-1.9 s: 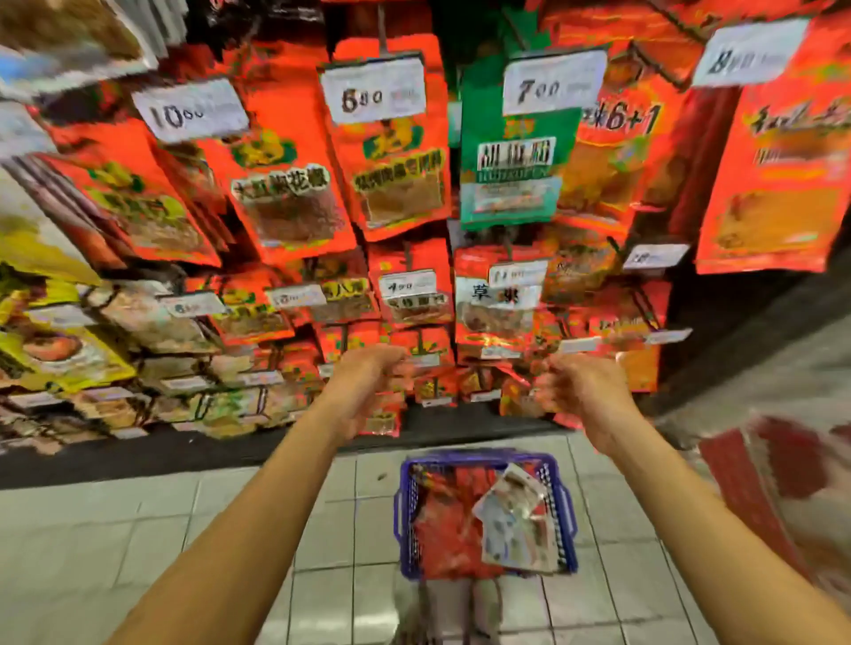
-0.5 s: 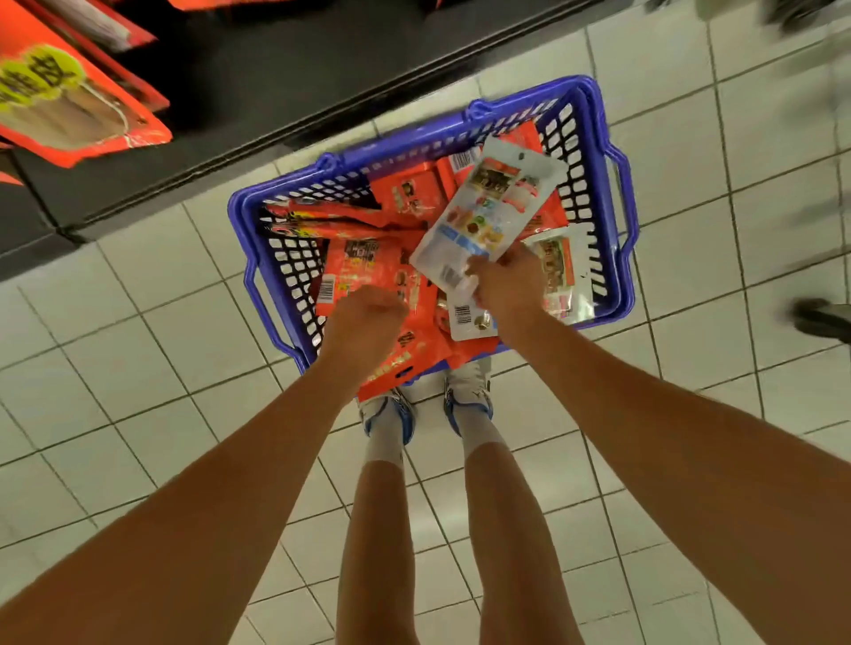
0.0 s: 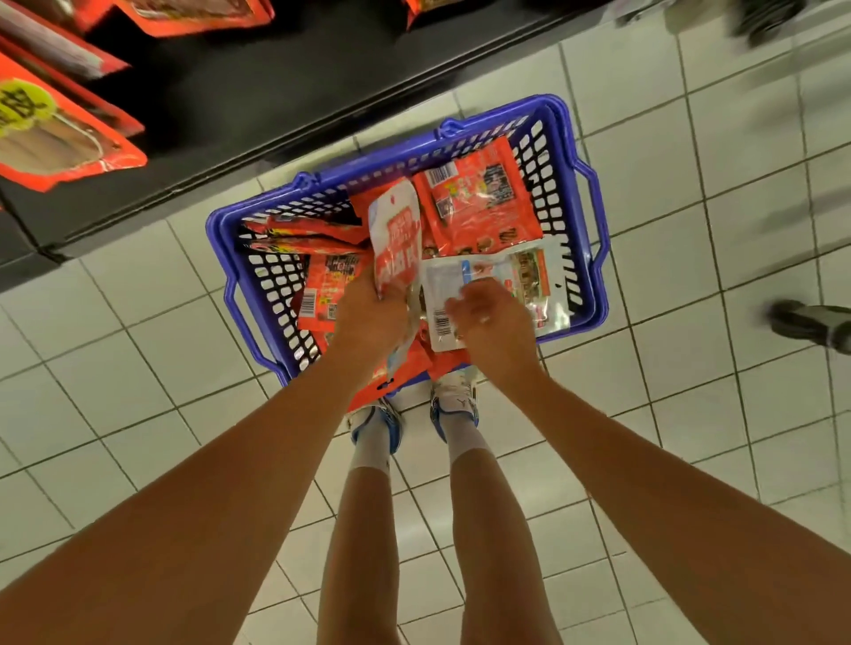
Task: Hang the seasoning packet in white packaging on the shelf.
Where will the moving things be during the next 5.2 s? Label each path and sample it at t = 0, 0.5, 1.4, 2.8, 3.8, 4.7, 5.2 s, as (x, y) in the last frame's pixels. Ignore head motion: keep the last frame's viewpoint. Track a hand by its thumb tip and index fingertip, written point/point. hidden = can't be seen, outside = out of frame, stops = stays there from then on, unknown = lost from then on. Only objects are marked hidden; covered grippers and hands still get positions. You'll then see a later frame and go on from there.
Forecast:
white seasoning packet: (396, 253) (425, 270) (253, 300) hidden hidden hidden hidden
white seasoning packet: (499, 286) (484, 295) (425, 287) hidden hidden hidden hidden
left hand: (392, 277)/(398, 266) (416, 304)/(421, 296) (375, 374)/(362, 298) unknown
right hand: (449, 303)/(456, 301) (520, 297)/(519, 286) (466, 198)/(467, 177) unknown

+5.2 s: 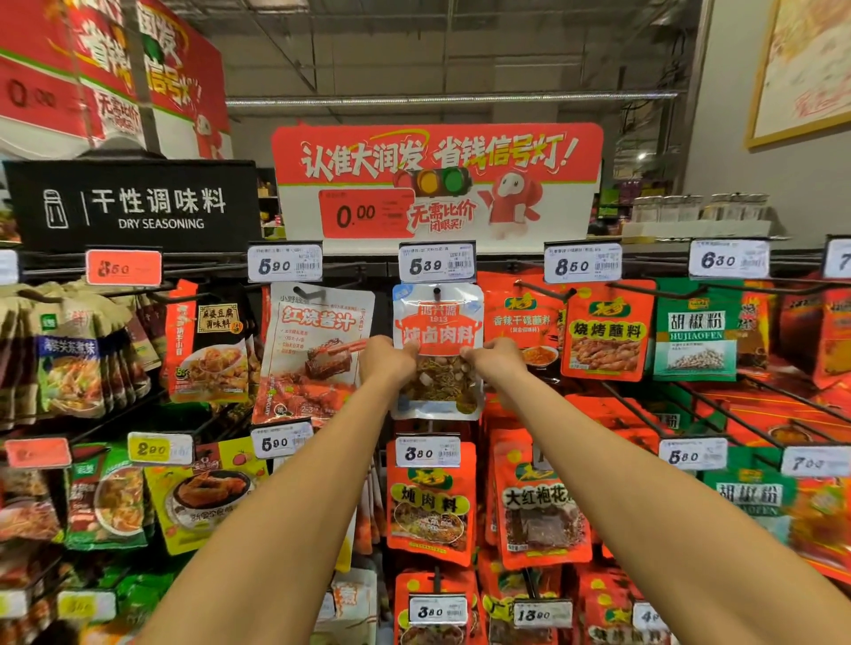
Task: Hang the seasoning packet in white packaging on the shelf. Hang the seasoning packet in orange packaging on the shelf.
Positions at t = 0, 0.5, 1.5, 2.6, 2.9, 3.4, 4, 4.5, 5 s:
left hand: (415, 338)/(406, 352) (426, 342)/(434, 352) outside outside outside outside outside outside outside
right hand: (461, 347)/(469, 354) (535, 358)/(530, 362) outside outside outside outside outside outside outside

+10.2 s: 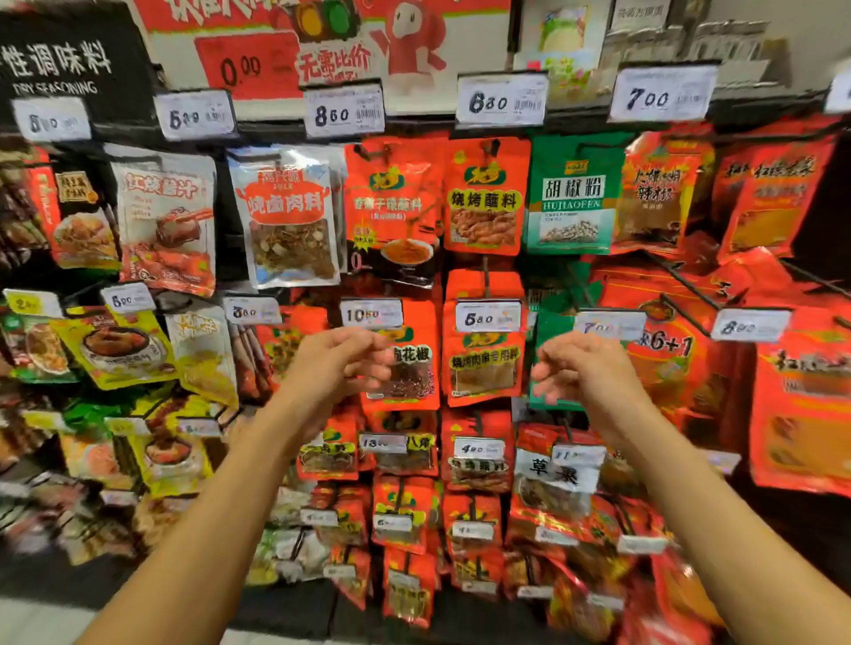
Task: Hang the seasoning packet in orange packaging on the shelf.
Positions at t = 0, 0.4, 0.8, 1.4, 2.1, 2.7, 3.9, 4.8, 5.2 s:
orange seasoning packet: hidden hidden hidden outside outside outside (463, 505) (332, 280) (325, 264)
orange seasoning packet: hidden hidden hidden outside outside outside (603, 512) (457, 264) (421, 240)
left hand: (368, 336)/(384, 346) (457, 526)/(471, 534) outside outside outside outside (453, 500)/(439, 478) (308, 240)/(319, 240) (298, 213)/(304, 213)
right hand: (544, 353)/(539, 362) (601, 543)/(599, 554) outside outside outside outside (625, 470)/(620, 471) (443, 192)/(448, 205) (384, 150)/(388, 175)

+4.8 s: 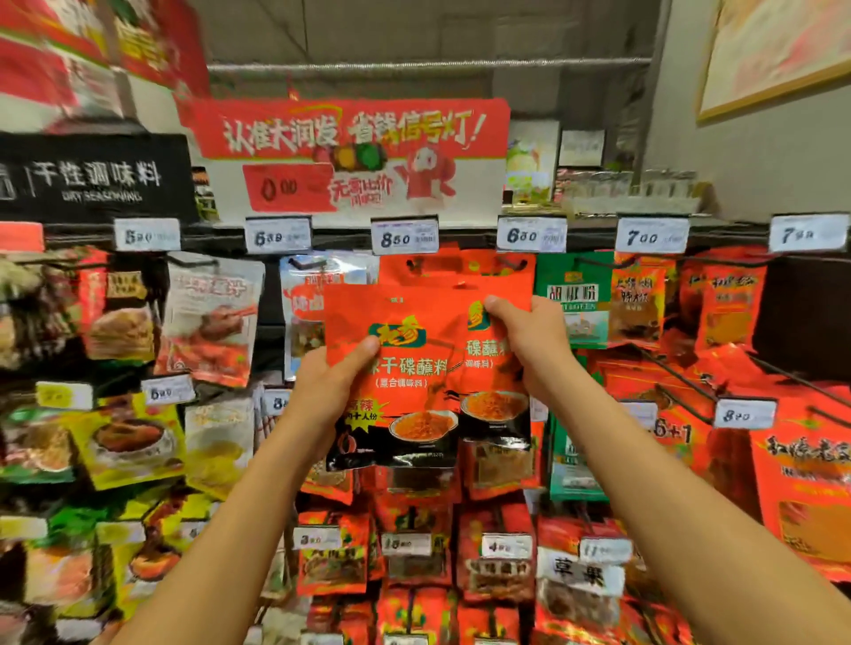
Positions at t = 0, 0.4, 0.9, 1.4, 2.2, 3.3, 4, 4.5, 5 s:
orange seasoning packet: (395, 375) (379, 360) (388, 352) (414, 334) (416, 317) (414, 297) stops
orange seasoning packet: (492, 359) (454, 337) (457, 337) hidden hidden hidden hidden hidden hidden
left hand: (378, 341)/(382, 340) (358, 315)/(359, 315) (363, 300)/(364, 308) (392, 286)/(394, 294) (394, 331)/(387, 324) (426, 381)/(432, 388) outside outside outside
right hand: (484, 301)/(491, 312) (430, 265)/(434, 285) (441, 263)/(437, 285) (440, 266)/(437, 289) (427, 312)/(444, 315) (568, 399)/(564, 408) outside outside outside

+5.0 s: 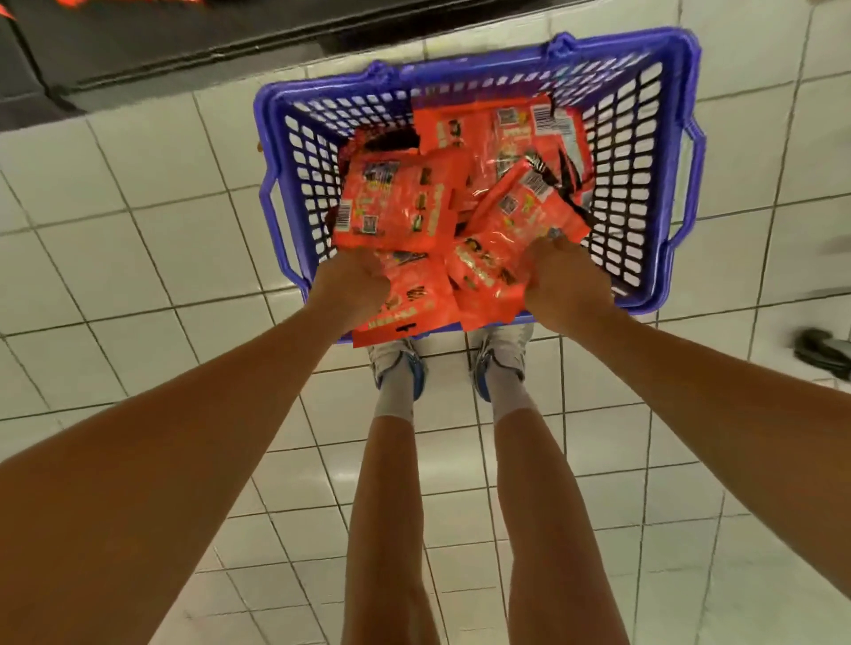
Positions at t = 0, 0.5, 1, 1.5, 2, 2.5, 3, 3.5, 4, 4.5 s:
orange seasoning packet: (399, 202) (406, 204) (379, 200) (391, 226) hidden hidden hidden hidden hidden hidden
orange seasoning packet: (516, 233) (509, 225) (497, 205) (524, 230) outside hidden hidden hidden hidden hidden
left hand: (374, 279)/(381, 284) (397, 245)/(393, 198) (367, 218)/(376, 230) (397, 160)/(396, 182) unknown
right hand: (533, 280)/(536, 256) (526, 282)/(509, 217) (539, 202)/(523, 216) (545, 189)/(534, 195) unknown

